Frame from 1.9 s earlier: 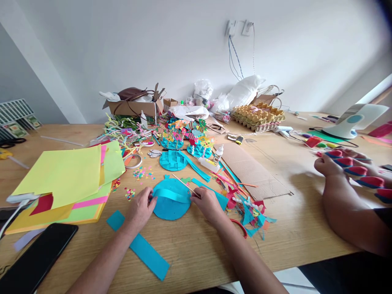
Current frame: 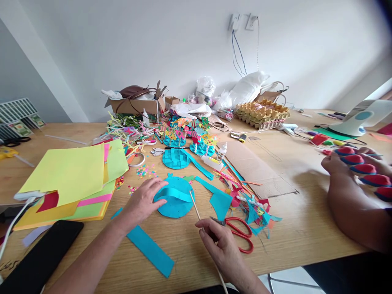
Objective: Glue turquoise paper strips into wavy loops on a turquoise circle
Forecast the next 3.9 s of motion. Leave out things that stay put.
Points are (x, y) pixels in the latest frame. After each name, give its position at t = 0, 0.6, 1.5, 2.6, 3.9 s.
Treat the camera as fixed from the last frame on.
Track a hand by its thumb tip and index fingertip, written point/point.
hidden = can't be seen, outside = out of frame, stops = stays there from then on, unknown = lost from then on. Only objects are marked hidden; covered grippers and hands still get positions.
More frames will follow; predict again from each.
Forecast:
thin wooden skewer: (208, 240) (189, 239) (169, 240) (171, 238) (174, 238)
right hand: (202, 230)/(196, 230) (185, 235)/(176, 232) (165, 237)/(157, 231) (168, 234)/(159, 228) (171, 231)/(163, 227)

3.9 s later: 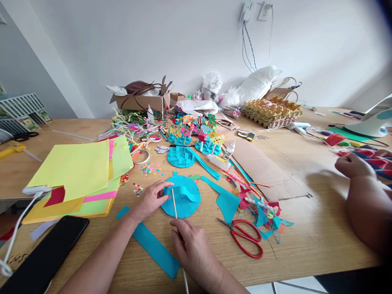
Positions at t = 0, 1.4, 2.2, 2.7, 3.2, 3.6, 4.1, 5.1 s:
left hand: (168, 195)/(174, 185) (167, 199)/(174, 191) (167, 198)/(174, 187) (167, 196)/(173, 189) (169, 195)/(174, 193) stops

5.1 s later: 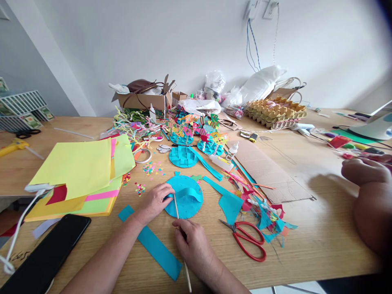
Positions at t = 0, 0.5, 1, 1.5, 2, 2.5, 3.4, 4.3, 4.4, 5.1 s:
thin wooden skewer: (182, 241) (181, 241) (181, 242) (185, 244) (183, 244) (199, 242) (198, 242) (195, 244) stops
left hand: (171, 197)/(176, 195) (171, 197)/(176, 196) (171, 199)/(175, 197) (169, 199)/(175, 197) (169, 198)/(175, 198) (173, 197)/(178, 190) (179, 199)/(186, 190) (178, 197)/(186, 195) (178, 197)/(186, 196) (181, 198)/(186, 198)
right hand: (179, 230)/(170, 227) (180, 230)/(171, 228) (181, 230)/(171, 229) (183, 234)/(174, 231) (181, 234)/(172, 232) (197, 231)/(188, 230) (195, 229)/(186, 227) (192, 231)/(182, 229) stops

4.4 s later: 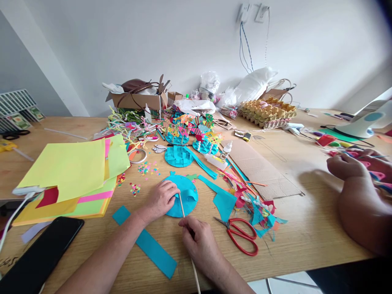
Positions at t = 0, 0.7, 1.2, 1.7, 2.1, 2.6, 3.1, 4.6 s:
thin wooden skewer: (189, 242) (187, 243) (188, 242) (200, 243) (202, 241) (198, 242) (200, 244) (202, 216)
narrow turquoise paper strip: (181, 194) (181, 195) (182, 195) (185, 195) (188, 195) stops
left hand: (173, 196)/(181, 195) (176, 197)/(181, 197) (176, 198)/(181, 198) (182, 201)/(187, 191) (185, 199)/(190, 194) stops
right hand: (186, 229)/(178, 228) (185, 230)/(176, 228) (185, 230)/(176, 228) (198, 231)/(189, 230) (200, 228)/(191, 228) (196, 230)/(187, 229) (199, 232)/(190, 231) (197, 204)/(192, 207)

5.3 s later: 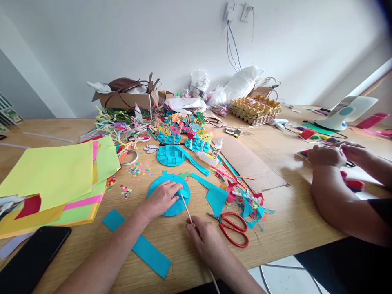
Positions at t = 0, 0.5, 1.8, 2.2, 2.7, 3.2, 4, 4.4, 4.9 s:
thin wooden skewer: (200, 243) (194, 237) (195, 238) (196, 238) (198, 238) (194, 240) (175, 238) stops
narrow turquoise paper strip: (180, 194) (180, 193) (182, 194) (182, 194) (175, 194) (169, 194) stops
left hand: (177, 196)/(184, 190) (177, 196)/(183, 190) (177, 197)/(183, 195) (177, 197)/(183, 195) (172, 190)/(178, 185) (147, 193)/(152, 191) (143, 200)/(153, 197) stops
right hand: (189, 224)/(187, 232) (187, 217)/(186, 228) (188, 217)/(186, 229) (188, 217)/(186, 230) (188, 218)/(188, 232) (182, 219)/(186, 232) (167, 217)/(165, 230) stops

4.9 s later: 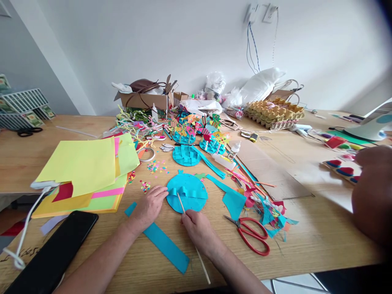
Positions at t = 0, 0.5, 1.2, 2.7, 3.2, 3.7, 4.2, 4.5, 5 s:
thin wooden skewer: (193, 237) (193, 236) (194, 237) (193, 234) (195, 237) (212, 244) stops
left hand: (162, 197)/(171, 194) (162, 198)/(172, 197) (162, 199)/(171, 196) (162, 198)/(170, 197) (163, 197)/(171, 195) (179, 193)/(184, 185) (185, 195)/(193, 188) stops
right hand: (185, 213)/(181, 227) (186, 215)/(180, 225) (188, 215)/(182, 225) (187, 213)/(181, 224) (188, 215)/(182, 226) (201, 219)/(198, 227) stops

